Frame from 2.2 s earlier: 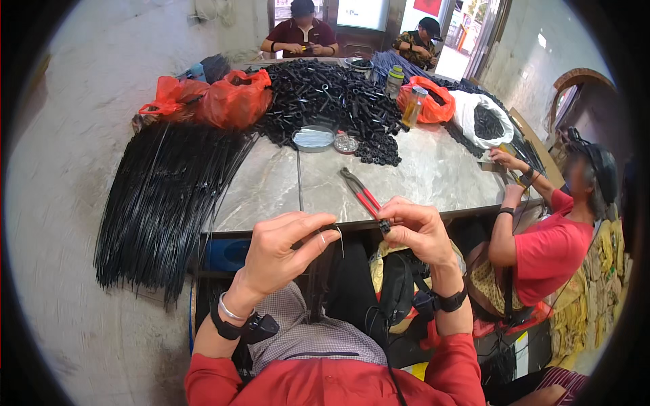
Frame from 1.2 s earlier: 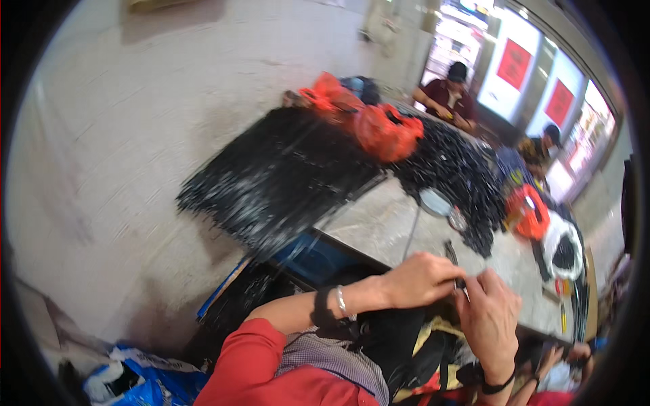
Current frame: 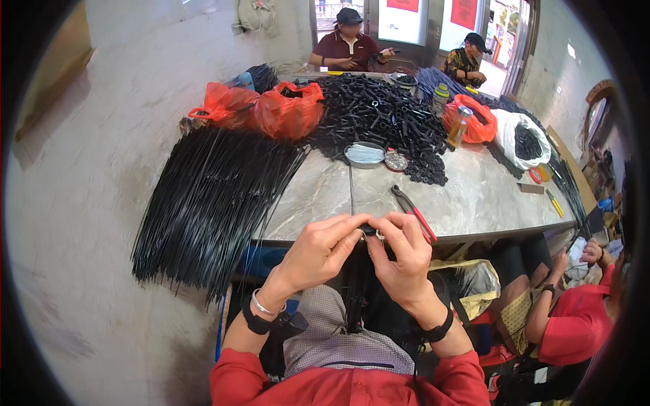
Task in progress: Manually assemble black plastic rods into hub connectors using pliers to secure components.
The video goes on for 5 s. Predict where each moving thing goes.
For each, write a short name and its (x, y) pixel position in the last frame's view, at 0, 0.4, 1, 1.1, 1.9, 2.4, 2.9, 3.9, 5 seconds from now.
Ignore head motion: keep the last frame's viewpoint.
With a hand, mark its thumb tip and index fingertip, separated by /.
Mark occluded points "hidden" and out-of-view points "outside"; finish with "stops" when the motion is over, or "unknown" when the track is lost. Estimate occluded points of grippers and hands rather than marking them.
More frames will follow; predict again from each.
small bundle of black rods: (353, 289) (364, 290) (370, 296) (371, 297) (383, 287) (386, 283) (383, 286) (385, 291) (373, 290)
right hand: (375, 237)/(377, 217) (374, 236)/(375, 220) (365, 235)/(372, 218) (366, 235)/(374, 219) (373, 248)/(385, 238) (378, 243)/(387, 234) (376, 246)/(384, 237) (379, 247)/(386, 240) (378, 251)/(384, 231)

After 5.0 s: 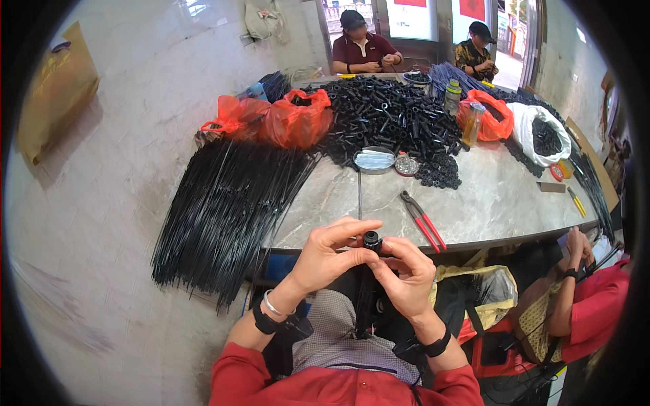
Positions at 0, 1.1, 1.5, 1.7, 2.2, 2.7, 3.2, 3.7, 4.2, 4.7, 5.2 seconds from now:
black plastic hub connector: (372, 241) (376, 239) (367, 239) (366, 239) (369, 237) (373, 231) (383, 265) hidden hidden hidden hidden
left hand: (371, 251)/(375, 220) (376, 250)/(384, 225) (370, 247)/(376, 228) (369, 248)/(374, 227) (369, 246)/(378, 213) (355, 241)/(377, 203) (394, 273)/(407, 239) (406, 265)/(415, 233) (374, 274)/(385, 226) (358, 273)/(335, 282) (321, 250)/(359, 234)
right hand: (372, 263)/(378, 243) (376, 257)/(382, 251) (368, 256)/(375, 246) (366, 257)/(369, 247) (369, 263)/(369, 259) (390, 277)/(409, 236) (397, 304)/(414, 282) (417, 275)/(428, 264) (394, 282)/(396, 279) (372, 311)/(367, 321) (381, 316)/(379, 315)

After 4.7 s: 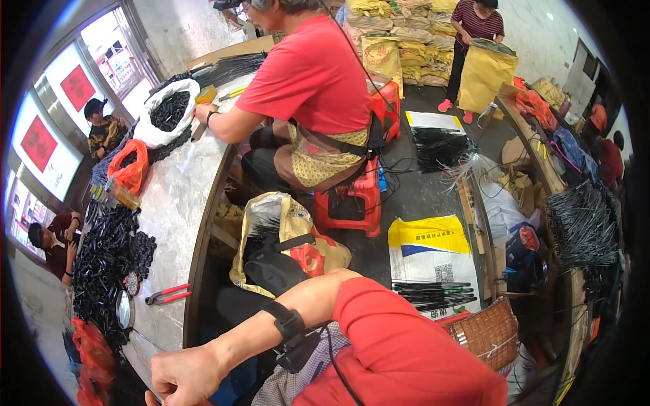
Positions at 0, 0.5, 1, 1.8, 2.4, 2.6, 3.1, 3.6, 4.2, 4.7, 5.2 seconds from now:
red-handled pliers: (169, 294) (169, 294) (169, 294) (198, 361) (193, 368) (198, 364) (201, 356) (216, 359) (210, 364) stops
black plastic hub connector: hidden hidden (168, 371) (173, 378) (182, 386) (182, 385) (185, 377) stops
small bundle of black rods: hidden hidden hidden (196, 390) (203, 396) (203, 395) (206, 388) stops
left hand: (174, 391)/outside outside/(144, 379) (150, 377)/(174, 369) (158, 381)/(174, 361) (165, 387)/(182, 368) (164, 387)/(184, 367) (168, 379)/(186, 360) (167, 375)/(181, 357) (167, 375)/(182, 358) (170, 374)/(191, 358) (168, 373)/(189, 357)
right hand: outside (198, 394)/(205, 390) (187, 299)/(171, 282) (216, 354)/(199, 355) (214, 356)/(190, 360) (222, 354)/(199, 355) (229, 347)/(201, 341) (250, 360)/(234, 346) (247, 363)/(233, 349) (247, 358)/(234, 346) (247, 365)/(241, 351)

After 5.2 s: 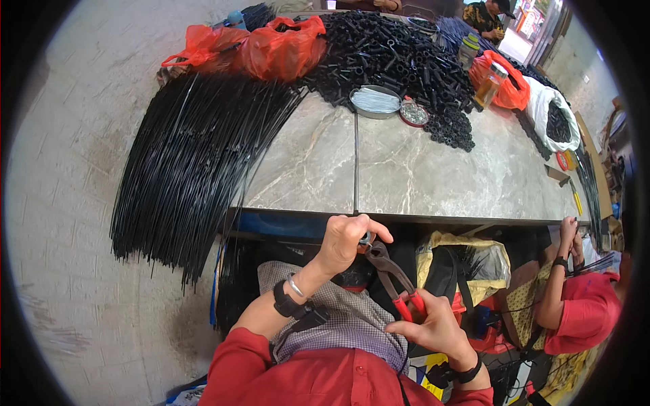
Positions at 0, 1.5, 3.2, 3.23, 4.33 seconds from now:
red-handled pliers: (397, 286) (386, 297) (421, 189) stops
black plastic hub connector: (364, 239) (355, 238) (353, 209) (354, 210) (347, 213)
left hand: (361, 216)/(383, 239) (355, 217)/(378, 246) (352, 213)/(363, 211) (352, 214)/(362, 213) (347, 221)/(359, 213)
right hand: (395, 320)/(405, 305) (412, 313)/(380, 301) (421, 122)/(418, 119) (420, 121)/(417, 118) (430, 156)/(426, 153)

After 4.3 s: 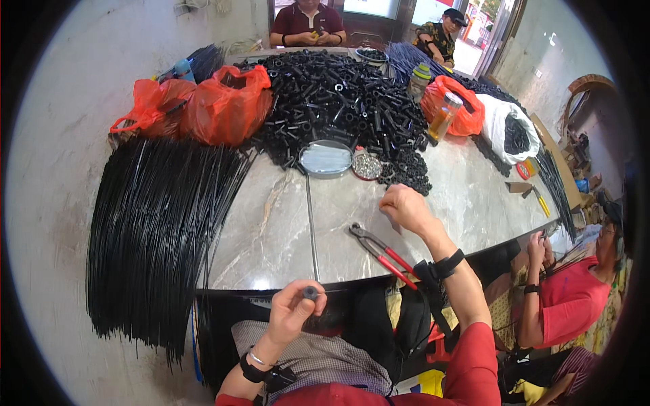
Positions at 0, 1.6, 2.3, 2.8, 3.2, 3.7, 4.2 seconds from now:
black plastic hub connector: (310, 293) hidden (292, 319) (297, 312) (323, 315) (331, 323) (330, 324)
small bundle of black rods: hidden hidden (311, 341) (310, 348) (322, 355) (326, 360) (326, 361)
right hand: (388, 207)/(384, 205) (389, 204)/(386, 203) (380, 205)/(386, 204) (377, 261)/(377, 260) (349, 316)/(353, 306) (348, 327)/(355, 318) (348, 329)/(356, 320)

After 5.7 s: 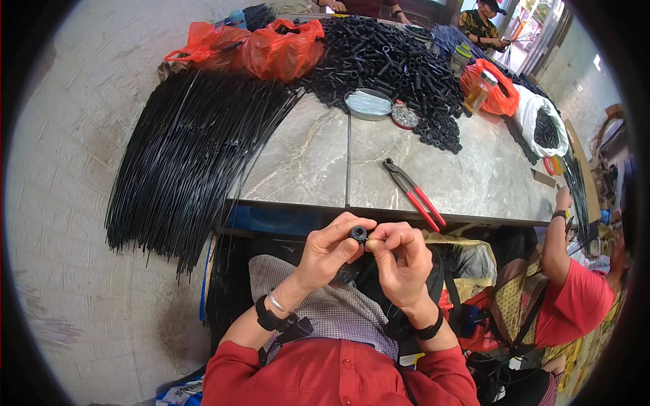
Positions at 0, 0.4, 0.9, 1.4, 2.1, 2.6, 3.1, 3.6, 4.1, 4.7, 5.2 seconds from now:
red-handled pliers: (413, 191) (413, 191) (413, 191) (413, 191) (413, 191) (413, 191) (413, 191) (396, 222) (354, 267) (361, 268) (363, 267)
black plastic hub connector: (359, 233) (355, 231) (356, 232) (357, 227) (352, 222) (340, 207) (344, 205) (312, 217) (321, 224) (320, 225) (323, 228)
small bundle of black rods: (345, 274) (343, 273) (342, 272) (342, 269) (341, 263) (341, 259) (344, 254) (320, 254) (322, 260) stops
left hand: (357, 243)/(373, 223) (351, 239)/(370, 220) (356, 240)/(371, 220) (355, 233)/(370, 215) (347, 229)/(364, 212) (339, 216)/(352, 197) (336, 210)/(359, 194) (294, 196)/(339, 201) (306, 200)/(347, 210) (305, 202)/(348, 216) (308, 204)/(350, 219)
right hand: (374, 243)/(387, 243) (367, 238)/(373, 232) (364, 240)/(370, 235) (365, 237)/(369, 228) (362, 238)/(367, 228) (370, 221)/(367, 213) (394, 205)/(401, 192) (404, 246)/(396, 236) (383, 285)/(361, 277) (385, 284)/(366, 282) (380, 285)/(378, 294)

